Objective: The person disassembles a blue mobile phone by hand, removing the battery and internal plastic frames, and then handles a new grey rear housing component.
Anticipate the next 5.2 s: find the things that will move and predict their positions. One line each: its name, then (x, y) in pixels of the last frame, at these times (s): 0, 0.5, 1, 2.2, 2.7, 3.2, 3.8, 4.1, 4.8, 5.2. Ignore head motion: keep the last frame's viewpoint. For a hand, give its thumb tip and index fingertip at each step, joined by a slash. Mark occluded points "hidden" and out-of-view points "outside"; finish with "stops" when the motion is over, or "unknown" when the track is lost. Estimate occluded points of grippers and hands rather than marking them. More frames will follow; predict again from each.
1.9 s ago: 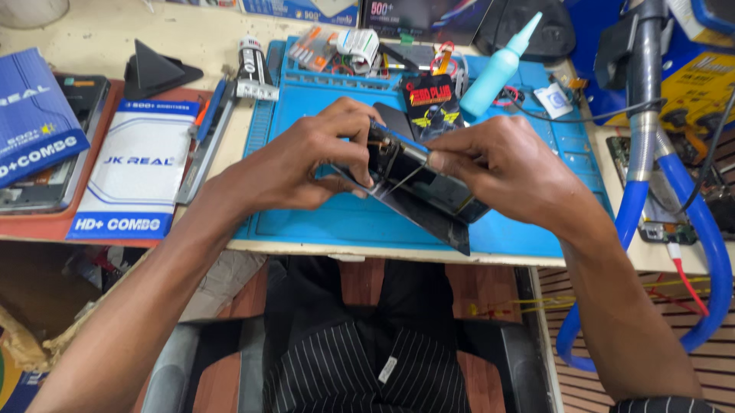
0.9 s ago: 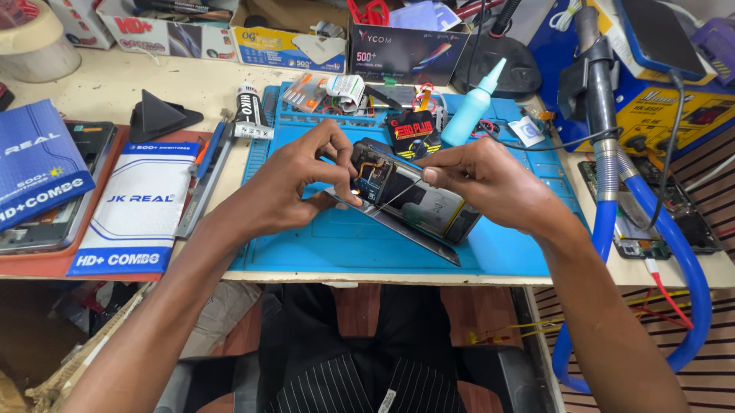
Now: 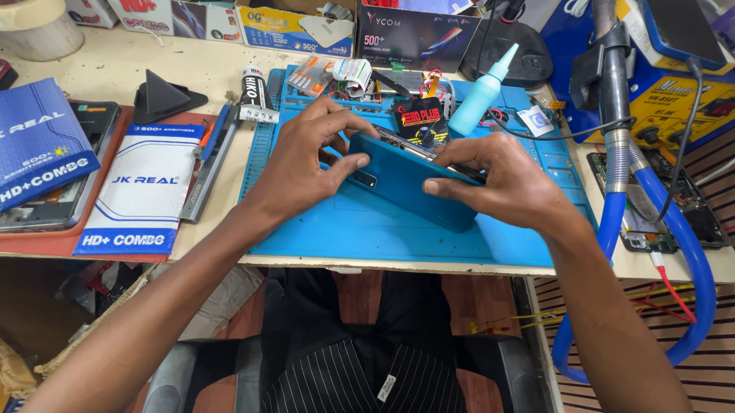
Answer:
phone body with exposed battery: (418, 151) (417, 161) (423, 176) (392, 188) (353, 171) (360, 167) (384, 147) (383, 156) (384, 163) (388, 164)
blue phone back cover with grey inside: (411, 181) (405, 188) (407, 203) (397, 162) (364, 154) (370, 149) (391, 141) (403, 138) (406, 140) (410, 142)
left hand: (367, 162)/(374, 138) (357, 170)/(357, 149) (345, 181)/(344, 165) (339, 101)/(361, 87) (320, 75)/(368, 118) (312, 83)/(354, 92) (398, 140)/(362, 82) (380, 142)/(363, 86) (375, 129)/(371, 89) (376, 127)/(373, 88)
right hand: (429, 191)/(438, 174) (429, 220)/(436, 196) (473, 174)/(451, 167) (458, 169)/(437, 153) (408, 200)/(400, 152) (397, 196)/(382, 146) (422, 165)/(417, 142) (430, 157)/(424, 145) (436, 156)/(432, 142) (439, 160)/(435, 149)

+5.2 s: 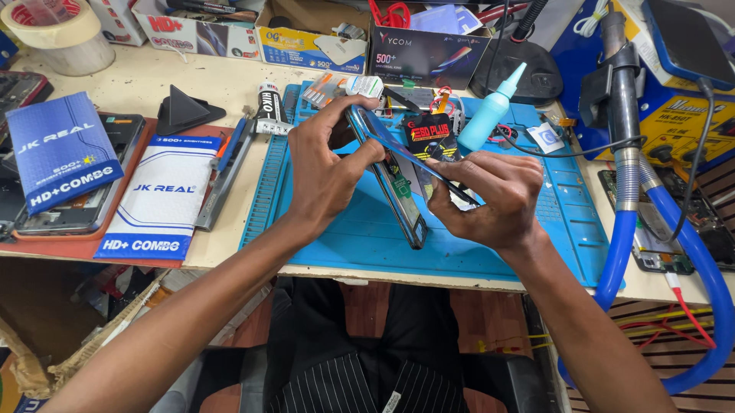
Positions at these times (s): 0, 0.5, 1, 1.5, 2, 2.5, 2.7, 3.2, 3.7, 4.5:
phone body with exposed battery: (392, 180) (393, 184) (393, 185) (394, 187) (396, 188) (399, 190) (401, 193) (380, 226) stops
blue phone back cover with grey inside: (413, 159) (420, 155) (420, 155) (419, 159) (422, 160) (426, 160) (427, 160) (440, 167) (425, 172) (418, 178)
left hand: (380, 145)/(378, 108) (377, 146)/(376, 118) (376, 141)/(376, 116) (378, 140)/(378, 115) (374, 138)/(377, 119) (378, 140)/(376, 127) (379, 139)/(377, 127) (389, 131)/(377, 143) (373, 128)/(369, 113) (370, 143)/(370, 125)
right hand: (441, 177)/(438, 167) (448, 170)/(446, 161) (444, 169)/(442, 160) (445, 170)/(444, 165) (447, 172)/(450, 167) (453, 169)/(454, 163) (454, 170)/(455, 164) (466, 166)/(474, 161) (451, 168)/(457, 163) (422, 182)/(445, 158)

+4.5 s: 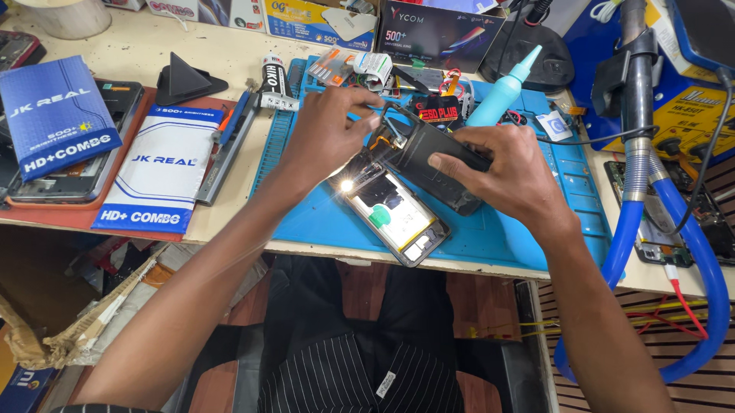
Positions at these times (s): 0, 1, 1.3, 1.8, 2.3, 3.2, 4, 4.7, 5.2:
blue phone back cover with grey inside: (430, 158) (416, 165) (416, 165) (416, 165) (433, 160) (429, 157) (432, 170) (438, 172) (438, 170)
left hand: (378, 121)/(378, 103) (320, 199)/(339, 151) (317, 195)/(342, 151) (356, 155)/(372, 124) (391, 131)/(392, 121) (362, 181)/(400, 120) (404, 171)/(401, 133) (397, 162)/(402, 133) (393, 156)/(399, 132)
right hand: (431, 163)/(455, 140) (346, 225)/(385, 184) (349, 225)/(381, 179) (424, 186)/(422, 169) (458, 155)/(452, 139) (437, 146)/(434, 152) (438, 124)/(430, 135) (451, 124)/(452, 132) (464, 104)/(478, 142)

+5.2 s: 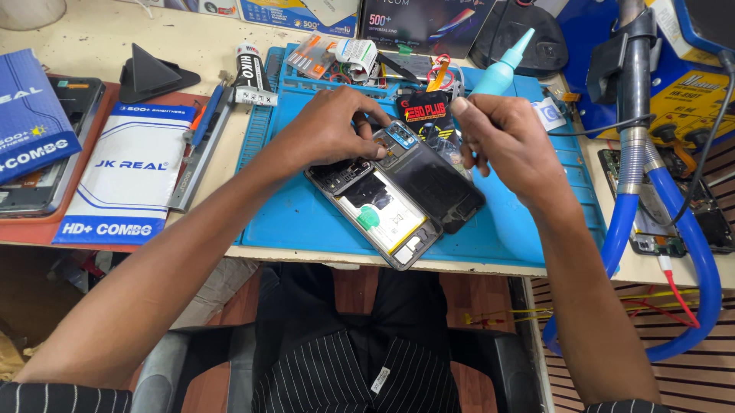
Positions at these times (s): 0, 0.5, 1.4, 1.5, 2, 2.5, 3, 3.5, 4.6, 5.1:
blue phone back cover with grey inside: (426, 176) (428, 179) (415, 205) (411, 209) (411, 210) (419, 205) stops
left hand: (379, 156)/(385, 129) (407, 162)/(386, 109) (343, 183)/(377, 138) (340, 181)/(374, 141) (379, 190)/(409, 135) (389, 181)/(410, 131) (398, 172)/(411, 128) (397, 174)/(413, 130) (395, 173)/(413, 135) (393, 170)/(413, 134)
right hand: (452, 102)/(467, 142) (435, 168)/(443, 150) (433, 188)/(427, 155) (429, 192)/(426, 162) (426, 191)/(438, 167) (421, 172)/(419, 148) (425, 166)/(434, 121) (424, 169)/(436, 125) (420, 174)/(434, 125) (420, 174)/(436, 123)

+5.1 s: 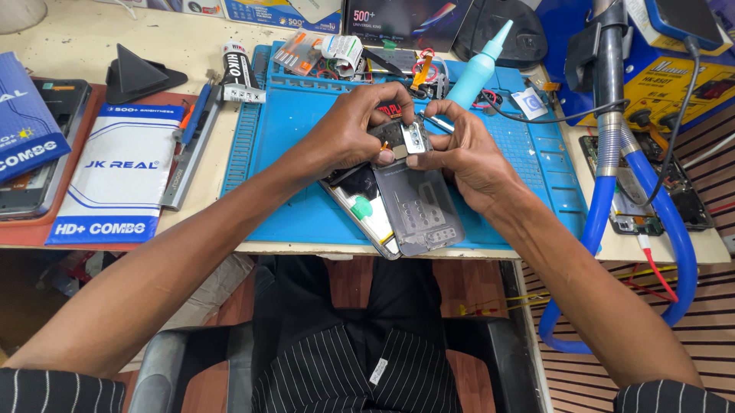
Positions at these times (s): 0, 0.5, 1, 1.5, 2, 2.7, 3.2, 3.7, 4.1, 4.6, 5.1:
blue phone back cover with grey inside: (415, 186) (418, 186) (419, 187) (421, 187) (424, 187) (419, 174) (414, 174) (413, 180) (410, 181) (404, 179) (416, 166)
left hand: (386, 158)/(405, 122) (389, 158)/(407, 119) (391, 158)/(407, 120) (389, 158)/(405, 119) (392, 158)/(407, 117) (386, 173)/(405, 109) (387, 171)/(410, 107) (385, 174)/(412, 108) (381, 173)/(405, 116) (381, 167)/(409, 114) (390, 166)/(412, 119)
right hand: (413, 162)/(426, 112) (414, 162)/(431, 114) (416, 162)/(435, 114) (417, 163)/(437, 115) (419, 160)/(436, 112) (418, 154)/(420, 119) (402, 158)/(395, 132) (397, 161)/(393, 143) (392, 167)/(393, 140) (392, 162)/(392, 134) (406, 147)/(402, 122)

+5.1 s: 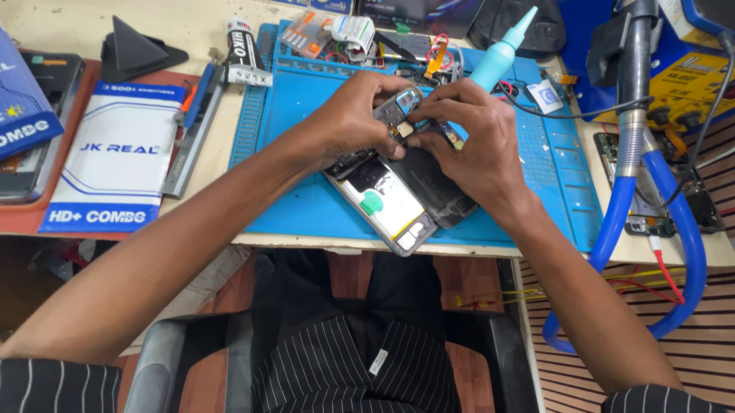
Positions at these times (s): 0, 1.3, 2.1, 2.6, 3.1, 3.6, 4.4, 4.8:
left hand: (398, 160)/(423, 111) (401, 155)/(419, 122) (416, 141)/(421, 108) (401, 152)/(421, 108) (407, 164)/(422, 98) (405, 163)/(431, 93) (401, 124)/(419, 98) (398, 133)/(421, 100)
right hand: (417, 140)/(414, 113) (423, 131)/(415, 119) (417, 130)/(410, 119) (422, 141)/(422, 124) (419, 136)/(418, 120) (437, 80)/(424, 57) (441, 106)/(442, 102) (515, 58)/(520, 77)

